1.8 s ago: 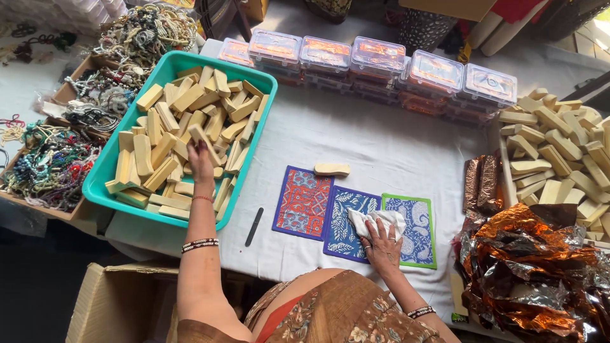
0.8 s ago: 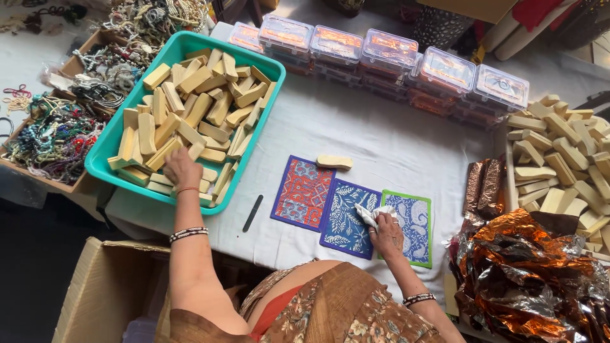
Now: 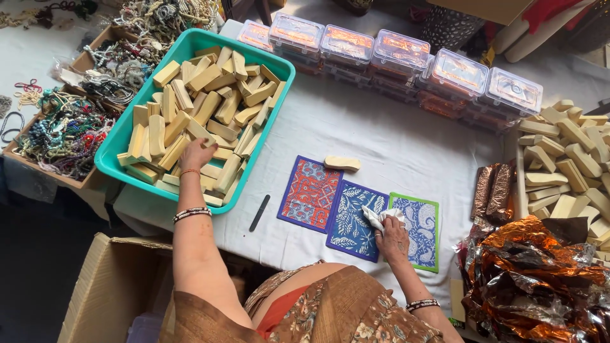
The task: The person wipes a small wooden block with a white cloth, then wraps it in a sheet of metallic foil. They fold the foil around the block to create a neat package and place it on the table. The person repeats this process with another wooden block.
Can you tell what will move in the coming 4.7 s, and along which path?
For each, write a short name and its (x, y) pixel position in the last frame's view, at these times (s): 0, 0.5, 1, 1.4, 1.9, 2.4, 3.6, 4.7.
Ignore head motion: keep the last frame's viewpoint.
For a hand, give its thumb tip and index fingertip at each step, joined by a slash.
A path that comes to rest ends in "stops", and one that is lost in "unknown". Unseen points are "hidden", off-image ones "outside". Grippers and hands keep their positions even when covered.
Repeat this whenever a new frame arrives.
white cloth: (380, 218) (378, 218) (377, 220) (376, 219) (377, 218) (374, 217) (396, 228) (393, 208)
pale wooden block: (200, 132) (218, 132) (221, 130) (222, 138) (223, 140) (227, 138) (345, 188) (364, 210)
pale wooden block: hidden hidden hidden (237, 141) (237, 141) (239, 140) (365, 211) (365, 211)
left hand: (224, 152)/(217, 151) (234, 142)/(228, 141) (244, 143)/(229, 142) (232, 144)/(225, 148) (237, 145)/(230, 155) (243, 143)/(230, 150) (338, 195)/(339, 183) (372, 216)/(378, 219)
right hand: (376, 232)/(384, 221) (374, 233)/(381, 223) (373, 235)/(380, 224) (372, 234)/(378, 224) (372, 234)/(378, 223) (372, 233)/(378, 220) (392, 238)/(398, 229) (386, 216)/(385, 216)

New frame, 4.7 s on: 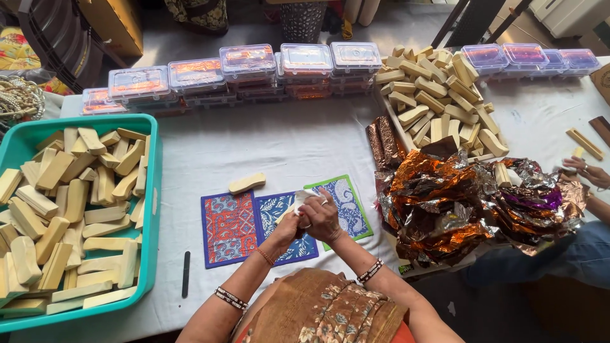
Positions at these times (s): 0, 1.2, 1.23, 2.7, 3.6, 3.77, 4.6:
white cloth: (305, 200) (321, 186) (323, 185) (307, 193) (308, 194) (316, 190) (324, 186)
pale wooden block: (289, 213) (310, 216) (309, 215) (298, 201) (299, 206) (308, 200) (302, 207)
left hand: (302, 214)/(309, 214) (310, 210)/(317, 219) (308, 207)/(315, 215) (293, 192)/(302, 194) (306, 208)/(312, 210) (310, 200)/(317, 203) (303, 199)/(306, 201)
right hand: (302, 210)/(303, 210) (330, 176)/(325, 185) (330, 178)/(325, 186) (310, 191)/(308, 186) (300, 204)/(298, 201) (321, 179)/(318, 185) (331, 175)/(322, 182)

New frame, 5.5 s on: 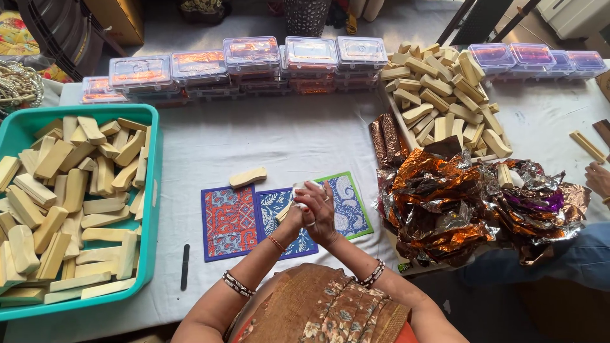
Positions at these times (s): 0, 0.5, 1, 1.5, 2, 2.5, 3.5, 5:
white cloth: (305, 193) (325, 189) (333, 195) (338, 202) (335, 203) (306, 203) (319, 182) (318, 192)
pale wooden block: (305, 201) (303, 200) (313, 199) (279, 187) (271, 186) stops
pale wooden block: (285, 212) (285, 212) (285, 212) (285, 212) (292, 211) (298, 214) (310, 195) hidden
left hand: (311, 200)/(317, 197) (301, 185)/(310, 192) (315, 197)/(313, 210) (296, 210)/(287, 196) (293, 220)/(288, 207) (319, 211)/(319, 203) (315, 197)/(316, 211) (317, 199)/(325, 200)
right hand: (306, 205)/(296, 199) (333, 179)/(325, 177) (333, 185)/(334, 191) (323, 218)/(326, 202) (326, 217)/(328, 204) (306, 207)/(306, 201) (315, 188)/(314, 189) (308, 204)/(306, 200)

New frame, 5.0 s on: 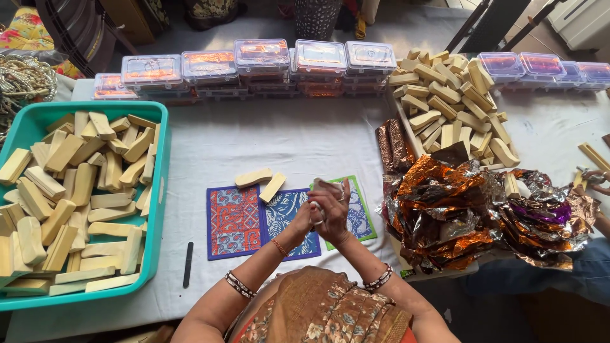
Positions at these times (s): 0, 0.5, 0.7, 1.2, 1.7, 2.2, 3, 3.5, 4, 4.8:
white cloth: (322, 193) (349, 177) (327, 190) (343, 191) (344, 190) (346, 202) (317, 192) (337, 201) (322, 208) (345, 204)
pale wooden block: (273, 187) (273, 187) (273, 187) (273, 187) (273, 187) (279, 182) (313, 198) (324, 196) (313, 196) (296, 197)
pale wooden block: hidden (329, 197) (328, 200) (324, 206) (322, 205) (299, 216) stops
left hand: (320, 200)/(327, 201) (325, 198)/(331, 205) (323, 201)/(328, 207) (320, 196)/(328, 201) (319, 204)/(320, 207) (291, 202)/(287, 188) (315, 200)/(319, 203) (323, 208)/(323, 203) (313, 219)/(318, 199) (293, 220)/(291, 193)
right hand: (311, 205)/(309, 201) (352, 175)/(342, 178) (317, 209)/(311, 200) (346, 187)/(337, 186) (346, 183)/(344, 185) (330, 220)/(338, 204) (323, 202)/(326, 194) (346, 185)/(333, 187) (311, 211)/(313, 215) (323, 223)/(328, 205)

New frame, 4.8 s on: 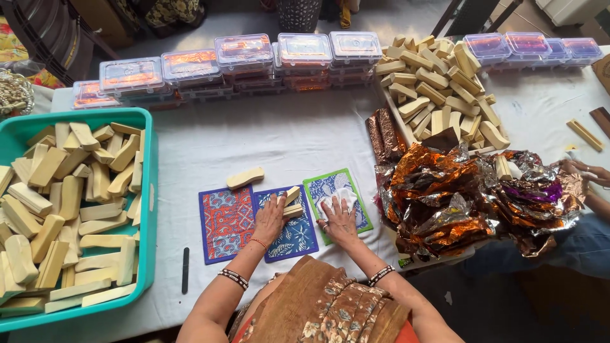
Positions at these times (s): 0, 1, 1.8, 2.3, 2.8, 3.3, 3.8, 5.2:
white cloth: (339, 200) (340, 209) (341, 202) (340, 202) (318, 202) (329, 202) (327, 212) (345, 187)
pale wooden block: (289, 196) (295, 209) (291, 203) (282, 200) (302, 198) (324, 195) hidden (282, 194)
left hand: (287, 220)/(284, 193) (292, 224)/(289, 205) (294, 211)/(282, 200) (283, 206)/(275, 205) (319, 211)/(320, 209) (329, 214)/(319, 200) (323, 225)/(325, 202) (291, 226)/(282, 215)
right hand: (318, 221)/(322, 202) (329, 223)/(329, 207) (335, 222)/(330, 208) (338, 221)/(333, 209) (322, 213)/(317, 202) (340, 188)/(328, 189) (317, 216)/(322, 223) (340, 206)/(334, 198)

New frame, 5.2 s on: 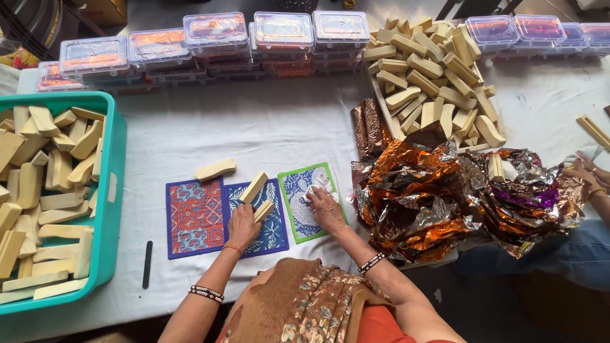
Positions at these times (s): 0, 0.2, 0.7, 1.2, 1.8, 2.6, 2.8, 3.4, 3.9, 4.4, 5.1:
white cloth: (318, 184) (319, 187) (318, 188) (317, 187) (315, 188) (320, 188) (316, 183) (315, 188) (297, 216) (306, 198) (320, 194)
pale wooden block: (254, 187) (254, 187) (254, 187) (254, 187) (254, 187) (248, 190) (268, 190) (294, 194) (291, 200) (288, 205) (247, 188)
pale wooden block: (263, 211) (263, 208) (258, 206) (258, 206) (297, 208) (269, 200) stops
left hand: (261, 221)/(252, 210) (263, 217)/(255, 207) (259, 216)/(256, 193) (263, 215)/(257, 196) (296, 210)/(300, 202) (247, 196)/(239, 194) (264, 195)/(261, 195) (290, 202)/(291, 198) (294, 227)/(297, 201) (281, 211)/(282, 196) (264, 215)/(258, 197)
right hand: (312, 204)/(307, 195) (311, 203)/(308, 196) (311, 204)/(308, 197) (310, 201)/(308, 196) (316, 180)/(315, 184) (312, 206)/(313, 198) (311, 190)/(313, 184) (327, 177)/(314, 182) (287, 226)/(293, 212) (297, 209)/(302, 201) (306, 213)/(309, 194)

